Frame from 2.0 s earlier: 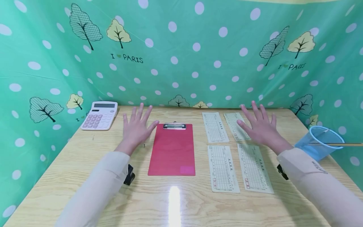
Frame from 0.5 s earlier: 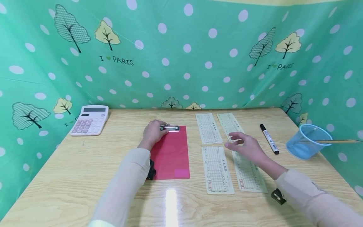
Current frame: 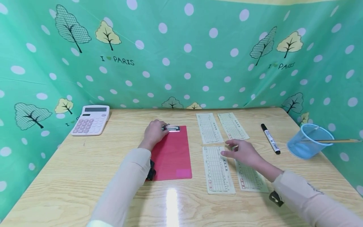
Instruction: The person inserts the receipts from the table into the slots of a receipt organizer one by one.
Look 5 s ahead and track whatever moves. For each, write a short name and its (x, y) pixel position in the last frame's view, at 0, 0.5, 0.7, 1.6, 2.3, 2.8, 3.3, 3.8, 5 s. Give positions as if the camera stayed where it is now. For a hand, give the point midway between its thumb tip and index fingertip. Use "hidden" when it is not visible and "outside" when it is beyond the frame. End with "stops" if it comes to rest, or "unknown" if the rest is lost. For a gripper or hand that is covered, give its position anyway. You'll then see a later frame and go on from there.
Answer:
red clipboard: (170, 153) (171, 156) (172, 158) (172, 159) (172, 160) (170, 160) (174, 159) (172, 157) (172, 160)
right hand: (222, 149) (220, 151) (221, 152) (221, 158) stops

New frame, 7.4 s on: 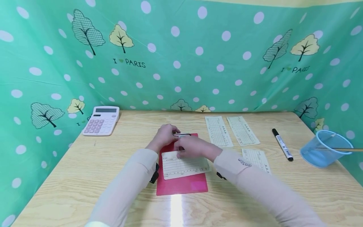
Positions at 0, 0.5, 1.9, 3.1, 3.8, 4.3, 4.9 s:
red clipboard: (182, 180) (182, 181) (182, 170) (181, 167) stops
paper receipt: (185, 164) (186, 167) (182, 149) (181, 146) stops
right hand: (175, 157) (185, 150) (190, 145) (190, 140) (190, 138) (187, 142) (188, 142)

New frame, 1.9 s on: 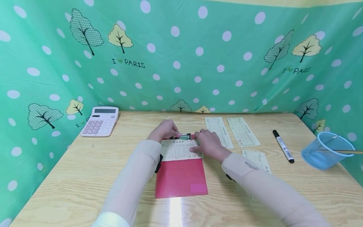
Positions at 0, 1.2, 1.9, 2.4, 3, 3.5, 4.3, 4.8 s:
right hand: (190, 146) (190, 142) (190, 139) (187, 143) (188, 144) (188, 144) (189, 143) (203, 134)

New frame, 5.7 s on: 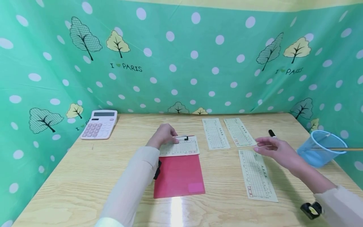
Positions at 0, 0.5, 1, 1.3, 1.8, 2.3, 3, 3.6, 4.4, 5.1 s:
red clipboard: (179, 168) (179, 168) (179, 168) (179, 168) (179, 168) (179, 168) (179, 169) (178, 173) stops
paper receipt: (258, 175) (258, 175) (261, 176) (263, 175) (260, 173) (259, 168) (226, 157) (195, 157) (177, 158) (176, 156)
right hand: (255, 145) (263, 162) (262, 169) (262, 170) (264, 173) (266, 167) (238, 147) (205, 148) (181, 150) (177, 149)

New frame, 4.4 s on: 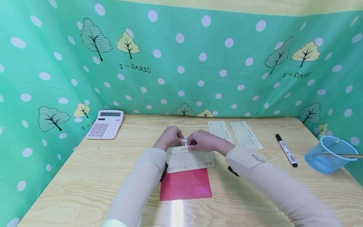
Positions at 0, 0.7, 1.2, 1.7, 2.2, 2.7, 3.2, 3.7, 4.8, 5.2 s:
paper receipt: (189, 158) (187, 157) (187, 156) (188, 156) (186, 155) (185, 155) (185, 154) stops
right hand: (188, 152) (183, 150) (191, 145) (198, 151) (195, 149) (194, 149) (194, 149) (194, 149) (193, 147) (194, 146)

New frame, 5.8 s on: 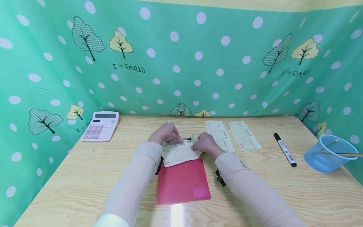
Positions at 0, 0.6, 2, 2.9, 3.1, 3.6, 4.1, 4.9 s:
right hand: (192, 148) (190, 147) (190, 146) (191, 145) (191, 145) (191, 146) (196, 145) (208, 144)

